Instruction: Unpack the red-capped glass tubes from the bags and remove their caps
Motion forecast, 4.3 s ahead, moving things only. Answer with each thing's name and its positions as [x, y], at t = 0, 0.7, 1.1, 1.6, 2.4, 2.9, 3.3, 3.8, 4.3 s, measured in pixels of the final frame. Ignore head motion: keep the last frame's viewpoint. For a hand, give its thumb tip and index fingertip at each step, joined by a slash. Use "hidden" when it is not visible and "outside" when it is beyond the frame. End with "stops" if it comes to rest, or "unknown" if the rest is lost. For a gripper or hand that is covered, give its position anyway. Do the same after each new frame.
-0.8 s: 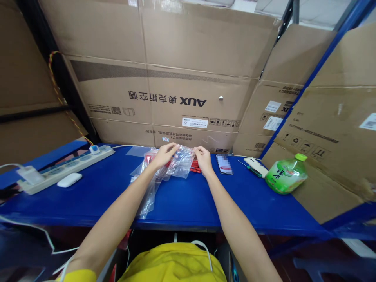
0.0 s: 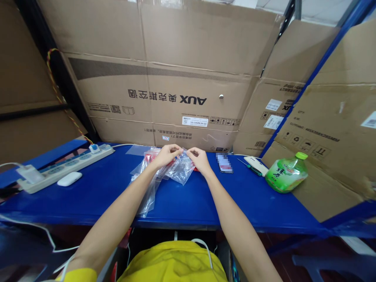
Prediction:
clear zip bag: [180, 168] [177, 170] [177, 168] [176, 167] [177, 163] [178, 160] [179, 158] [169, 150] [162, 150]
left hand: [185, 151]/[183, 153] [185, 153]/[184, 155] [184, 151]/[182, 154] [183, 150]/[182, 154] [183, 150]/[183, 153] [183, 147]/[181, 150] [177, 142]/[178, 148] [164, 131]/[162, 139] [160, 127]/[157, 135]
right hand: [186, 152]/[186, 155] [184, 154]/[184, 158] [184, 154]/[185, 157] [184, 155]/[185, 156] [185, 153]/[186, 155] [188, 151]/[189, 154] [191, 149]/[191, 153] [193, 146]/[188, 149] [168, 166]/[165, 168]

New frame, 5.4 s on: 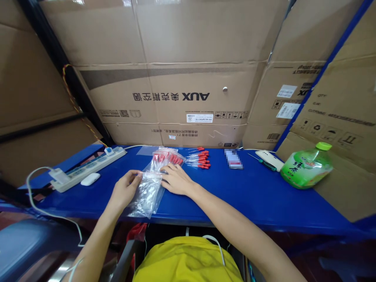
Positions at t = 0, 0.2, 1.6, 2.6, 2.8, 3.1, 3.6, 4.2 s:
clear zip bag: [145, 193] [150, 195] [133, 190] stops
clear zip bag: [166, 159] [166, 159] [172, 162] [187, 154] [189, 157] [187, 158] stops
bunch of red-capped glass tubes: [171, 159] [171, 159] [175, 162] [187, 151] [189, 154] [188, 155] stops
left hand: [144, 174]/[143, 175] [149, 174]/[144, 169] [179, 155]/[180, 154] [184, 141]/[185, 141] [189, 145]/[189, 145] [190, 145]/[190, 143] [191, 146]/[188, 152] [190, 147]/[189, 152]
right hand: [160, 183]/[160, 180] [172, 169]/[168, 164] [188, 160]/[188, 155] [196, 145]/[191, 143] [197, 142]/[190, 146] [193, 147]/[192, 150] [190, 150]/[193, 152] [189, 152]/[193, 154]

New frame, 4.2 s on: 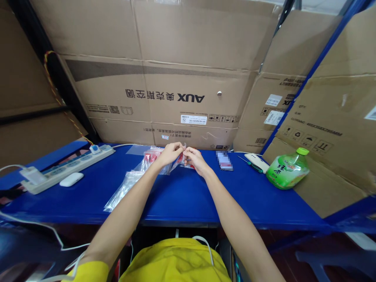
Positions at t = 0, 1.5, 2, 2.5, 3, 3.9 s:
clear zip bag: [177, 158] [182, 152] stops
bunch of red-capped glass tubes: [179, 157] [183, 151] [187, 148] [183, 148] [182, 150] [185, 149]
left hand: [184, 148]/[182, 152] [181, 144]/[179, 150] [187, 146]/[185, 143] [173, 152]/[180, 144] [171, 152]/[178, 148] [185, 156]/[182, 146]
right hand: [183, 152]/[186, 155] [188, 153]/[188, 147] [192, 151]/[186, 140] [189, 153]/[185, 145] [183, 156]/[183, 146] [187, 152]/[189, 148]

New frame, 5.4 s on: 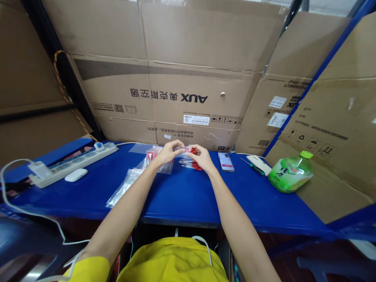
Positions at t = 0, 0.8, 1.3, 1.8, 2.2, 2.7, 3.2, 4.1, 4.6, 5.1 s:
clear zip bag: [184, 150] [181, 147] [167, 136] [171, 141] [175, 144] [183, 150] [182, 156] [179, 163] stops
left hand: [185, 150]/[184, 149] [179, 148]/[180, 142] [161, 139]/[161, 140] unknown
right hand: [187, 154]/[187, 149] [194, 148]/[194, 146] [198, 147]/[199, 146] [194, 156]/[192, 151] [194, 157]/[194, 155] [196, 145]/[195, 146] [193, 148]/[193, 150] [190, 150]/[190, 152] [190, 149]/[190, 152] [186, 153]/[188, 155]

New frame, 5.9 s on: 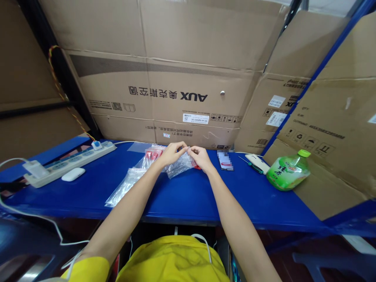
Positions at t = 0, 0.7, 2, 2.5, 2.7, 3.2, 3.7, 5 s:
clear zip bag: [179, 164] [179, 161] [178, 158] [181, 156] [183, 155] [184, 157] [183, 147] [132, 189]
left hand: [188, 148]/[187, 152] [188, 147]/[187, 150] [187, 145]/[183, 150] [185, 142]/[178, 148] [183, 141]/[180, 146] [182, 140]/[180, 146] [178, 130]/[175, 136] [154, 180]/[146, 169]
right hand: [187, 150]/[188, 154] [187, 150]/[187, 152] [186, 150]/[188, 152] [188, 148]/[190, 152] [189, 147]/[192, 152] [188, 147]/[191, 155] [195, 143]/[194, 158] [192, 144]/[188, 158]

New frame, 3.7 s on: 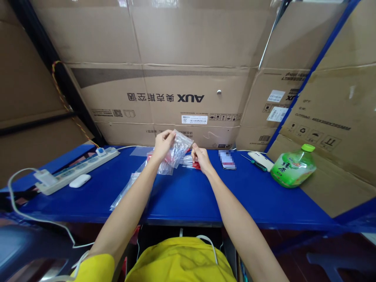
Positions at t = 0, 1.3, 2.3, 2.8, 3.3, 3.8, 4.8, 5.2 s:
clear zip bag: [178, 149] [131, 193] [141, 191] [132, 189] stops
zip bag of red-capped tubes: [155, 161] [155, 161] [155, 161] [155, 158] [152, 152] [183, 153] [186, 151] [188, 151]
left hand: [176, 132]/[174, 138] [156, 183]/[148, 172] [142, 174]/[141, 170] [151, 152]/[152, 149] [154, 138]/[153, 140] [185, 139]/[185, 139] [188, 144]/[187, 147] [189, 146]/[188, 150]
right hand: [194, 144]/[194, 159] [192, 145]/[188, 159] [193, 144]/[189, 159] [192, 145]/[188, 160] [193, 145]/[189, 158] [190, 145]/[188, 145] [188, 147]/[188, 150] [190, 147]/[191, 153]

